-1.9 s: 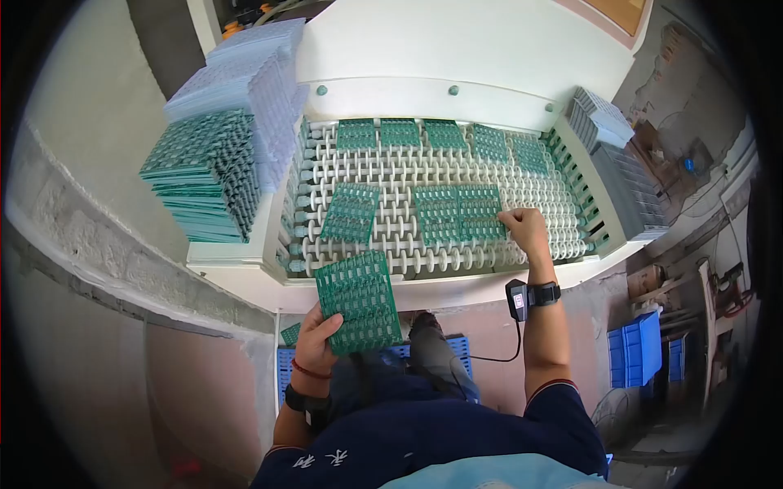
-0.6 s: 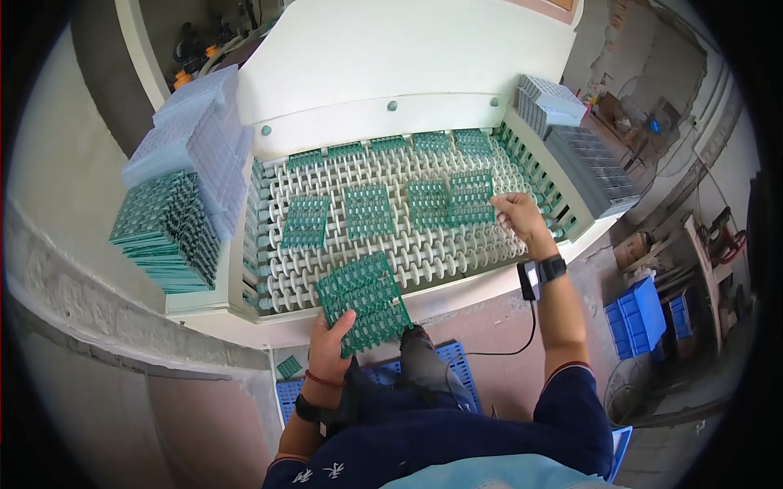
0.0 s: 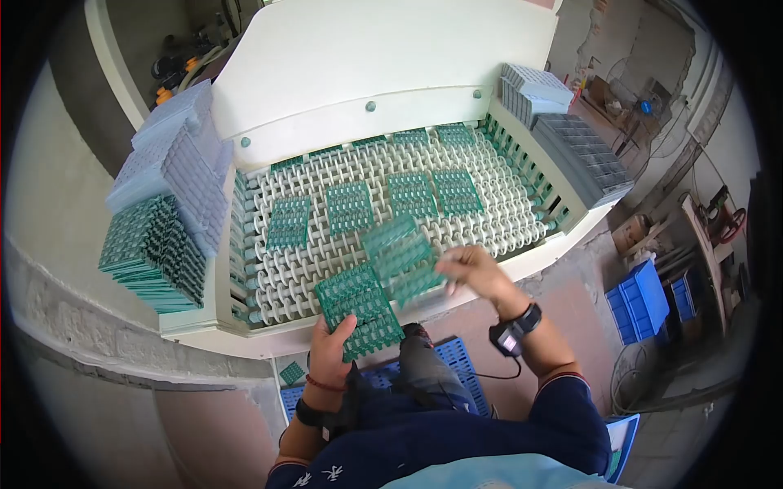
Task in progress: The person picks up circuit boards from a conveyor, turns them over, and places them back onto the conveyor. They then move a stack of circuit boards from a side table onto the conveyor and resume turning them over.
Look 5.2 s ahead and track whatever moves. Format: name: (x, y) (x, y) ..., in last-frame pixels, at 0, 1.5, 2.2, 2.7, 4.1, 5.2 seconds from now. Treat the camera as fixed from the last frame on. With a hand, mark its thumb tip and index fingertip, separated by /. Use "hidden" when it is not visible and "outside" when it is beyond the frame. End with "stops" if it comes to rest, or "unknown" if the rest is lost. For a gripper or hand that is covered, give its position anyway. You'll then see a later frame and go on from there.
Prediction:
first bunch of green circuit boards: (357, 312) (303, 356) (321, 346) (357, 305) (344, 327) (326, 341)
green circuit board: (404, 259) (438, 173) stops
green circuit board: hidden (353, 261) (319, 187) stops
green circuit board: hidden hidden (345, 280) (374, 179) stops
left hand: (352, 317)/(351, 301) (291, 377)/(298, 354) (302, 367)/(308, 342) (347, 324)/(347, 304) (330, 345)/(335, 320) (312, 357)/(318, 337)
right hand: (439, 266)/(435, 270) (388, 264)/(396, 259) (382, 278)/(389, 290) (394, 290)/(399, 293) (447, 261)/(452, 254) (386, 306)/(394, 298)

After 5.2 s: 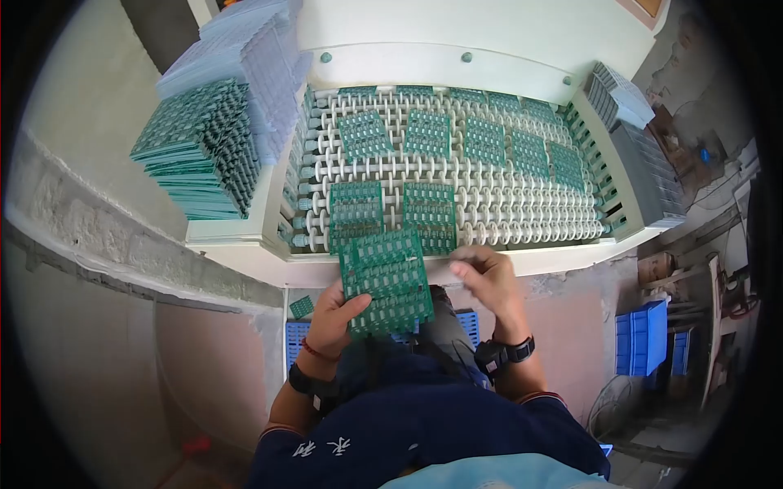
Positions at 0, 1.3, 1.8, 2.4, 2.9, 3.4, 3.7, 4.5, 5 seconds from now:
first bunch of green circuit boards: (385, 282) (403, 276) (398, 274) (362, 266) (358, 232) (360, 149) stops
second bunch of green circuit boards: hidden hidden hidden hidden hidden hidden (170, 130) (191, 236) (245, 216)
green circuit board: hidden (597, 195) (586, 180) stops
green circuit board: hidden hidden (513, 235) (413, 259) (478, 229) (470, 144) stops
green circuit board: hidden hidden hidden hidden hidden hidden hidden (276, 209) (301, 187)
left hand: (366, 297)/(375, 276) (388, 285)/(399, 264) (379, 288)/(393, 271) (356, 276)/(363, 257) (348, 233)/(327, 215) (238, 228)/(224, 208) (141, 178)/(172, 178) (156, 274)/(202, 250) (213, 258)/(226, 226)
right hand: (456, 258)/(463, 253) (597, 214)/(593, 227) (541, 258)/(535, 262) (444, 277)/(441, 289) (507, 250)/(498, 265) (507, 255)/(485, 252) (280, 119)/(277, 96) (387, 238)/(372, 231) (303, 177)/(301, 197)

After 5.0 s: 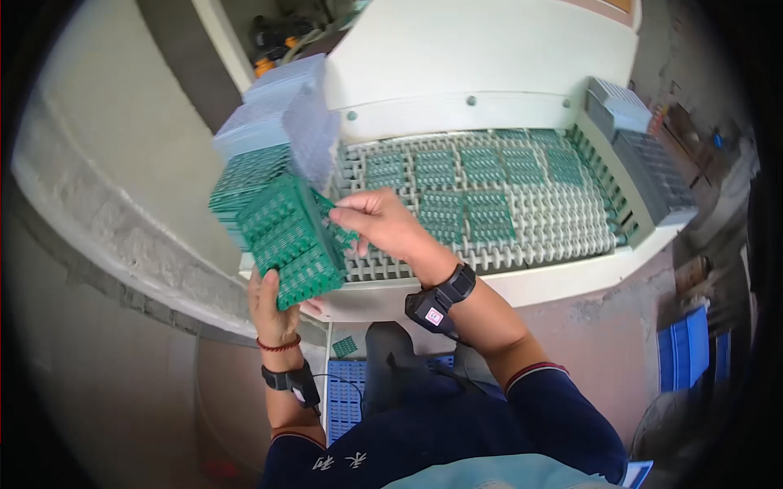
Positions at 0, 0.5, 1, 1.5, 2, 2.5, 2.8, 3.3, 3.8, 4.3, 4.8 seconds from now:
second bunch of green circuit boards: (291, 241) (390, 283) (430, 297) (420, 301) (411, 310) (405, 306) (378, 316) (367, 337) (403, 307) (404, 316) (423, 297)
green circuit board: (335, 222) (537, 210) (526, 184) stops
green circuit board: hidden hidden hidden hidden (581, 190) (548, 166) stops
green circuit board: hidden hidden hidden hidden hidden hidden hidden (371, 247) (394, 220) stops
green circuit board: hidden hidden hidden hidden hidden hidden hidden (397, 242) (446, 216) stops
green circuit board: hidden hidden hidden hidden hidden hidden hidden hidden hidden (533, 217) (522, 171)
left hand: (265, 271)/(276, 251) (363, 304)/(379, 287) (411, 314)/(418, 296) (412, 320)/(415, 298) (388, 324)/(405, 301) (397, 325)/(400, 302) (370, 332)/(373, 311) (347, 346)/(362, 329) (386, 317)/(392, 299) (382, 331)/(396, 310) (406, 315)/(410, 295)
right hand: (333, 211)/(334, 226) (556, 212)/(564, 209) (451, 314)/(444, 309) (453, 323)/(462, 320) (592, 204)/(597, 208) (446, 314)/(449, 315) (408, 324)/(416, 330) (432, 249)/(432, 258) (432, 307)/(435, 309) (554, 218)/(557, 220) (466, 298)/(466, 304)

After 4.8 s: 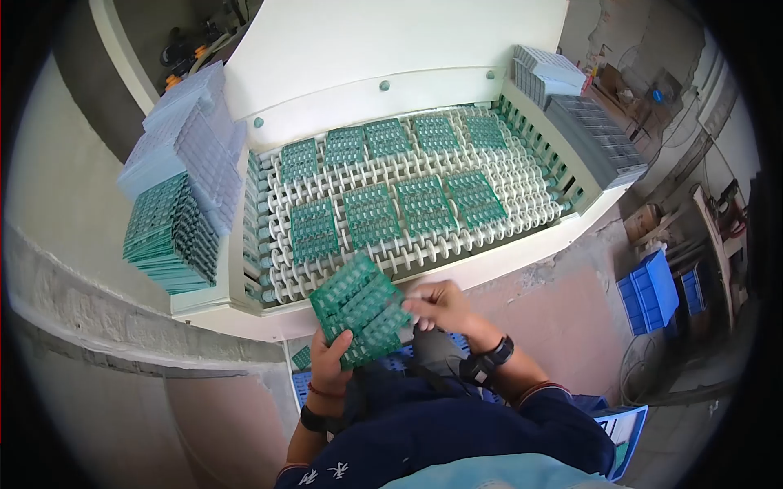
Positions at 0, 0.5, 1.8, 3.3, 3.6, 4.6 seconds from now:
second bunch of green circuit boards: (358, 312) (348, 332) (325, 352) (355, 338) (342, 340) (354, 339)
green circuit board: hidden (520, 182) (491, 147) stops
green circuit board: hidden hidden (347, 310) (372, 231) (366, 226) (347, 193)
left hand: (346, 334)/(345, 311) (327, 351)/(332, 327) (321, 357)/(320, 338) (338, 357)/(344, 328) (327, 360)/(329, 335) (334, 358)/(339, 328)
right hand: (405, 305)/(408, 309) (539, 193)/(549, 187) (376, 307)/(379, 312) (398, 270)/(401, 250) (364, 274)/(369, 252) (535, 192)/(540, 193)

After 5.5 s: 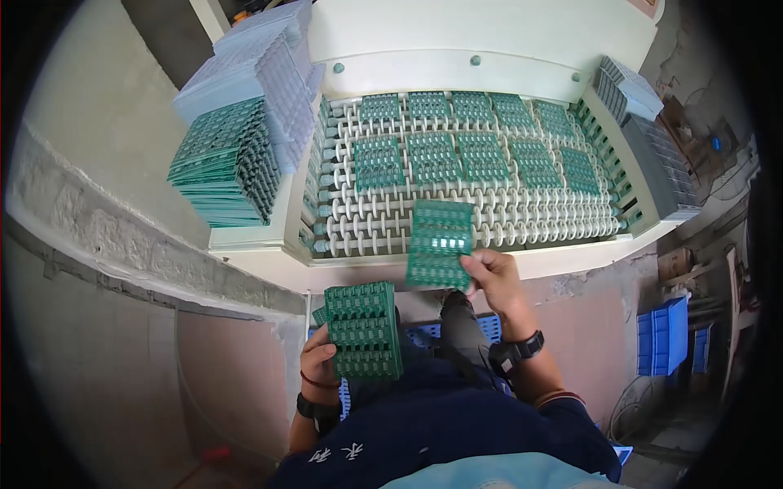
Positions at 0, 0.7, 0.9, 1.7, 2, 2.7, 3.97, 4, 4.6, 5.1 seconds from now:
second bunch of green circuit boards: (363, 330) (386, 309) (386, 308) (356, 316) (368, 312) (400, 265) (396, 299) (395, 299) (375, 313) (361, 325)
green circuit board: (440, 244) (452, 221) (451, 221) (440, 192) (432, 201) (439, 165) stops
green circuit board: hidden hidden hidden hidden hidden (486, 212) (506, 155) stops
green circuit board: hidden hidden hidden hidden hidden hidden hidden hidden (469, 245) (381, 226)
left hand: (331, 346)/(354, 316) (363, 324)/(372, 295) (363, 323)/(370, 294) (336, 335)/(340, 306) (347, 330)/(351, 302) (398, 276)/(393, 251) (381, 319)/(382, 288) (381, 319)/(381, 288) (340, 330)/(364, 300) (331, 345)/(345, 315)
right hand: (464, 258)/(463, 270) (473, 234)/(472, 239) (477, 234)/(487, 223) (391, 240)/(394, 217) (442, 231)/(445, 209) (492, 222)/(489, 232) (436, 303)/(435, 308) (433, 304)/(434, 310) (493, 262)/(490, 273) (408, 236)/(408, 247)

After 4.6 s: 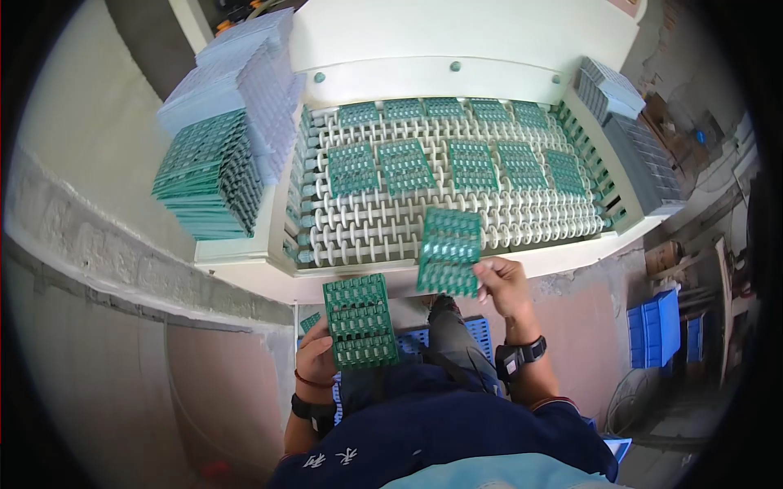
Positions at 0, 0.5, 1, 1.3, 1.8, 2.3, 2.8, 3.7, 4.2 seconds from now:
second bunch of green circuit boards: (361, 322) (347, 334) (388, 298) (385, 297) (380, 302) (389, 306) (379, 304) (388, 287) (370, 237)
green circuit board: (449, 252) (362, 235) (449, 206) stops
green circuit board: hidden hidden hidden (478, 221) (502, 194) stops
green circuit board: hidden hidden hidden hidden (544, 201) (539, 183) stops
green circuit board: hidden hidden hidden hidden (563, 200) (580, 185) stops
left hand: (327, 339)/(349, 308) (319, 354)/(331, 324) (367, 314)/(372, 290) (374, 306)/(377, 285) (367, 310)/(371, 290) (357, 323)/(376, 295) (360, 324)/(368, 295) (369, 299)/(379, 284) (357, 241)/(338, 223)
right hand: (476, 266)/(474, 277) (391, 243)/(391, 254) (425, 300)/(426, 301) (498, 227)/(496, 241) (577, 205)/(582, 210) (558, 228)/(556, 228) (415, 313)/(413, 314) (423, 297)/(423, 303) (475, 236)/(477, 245)

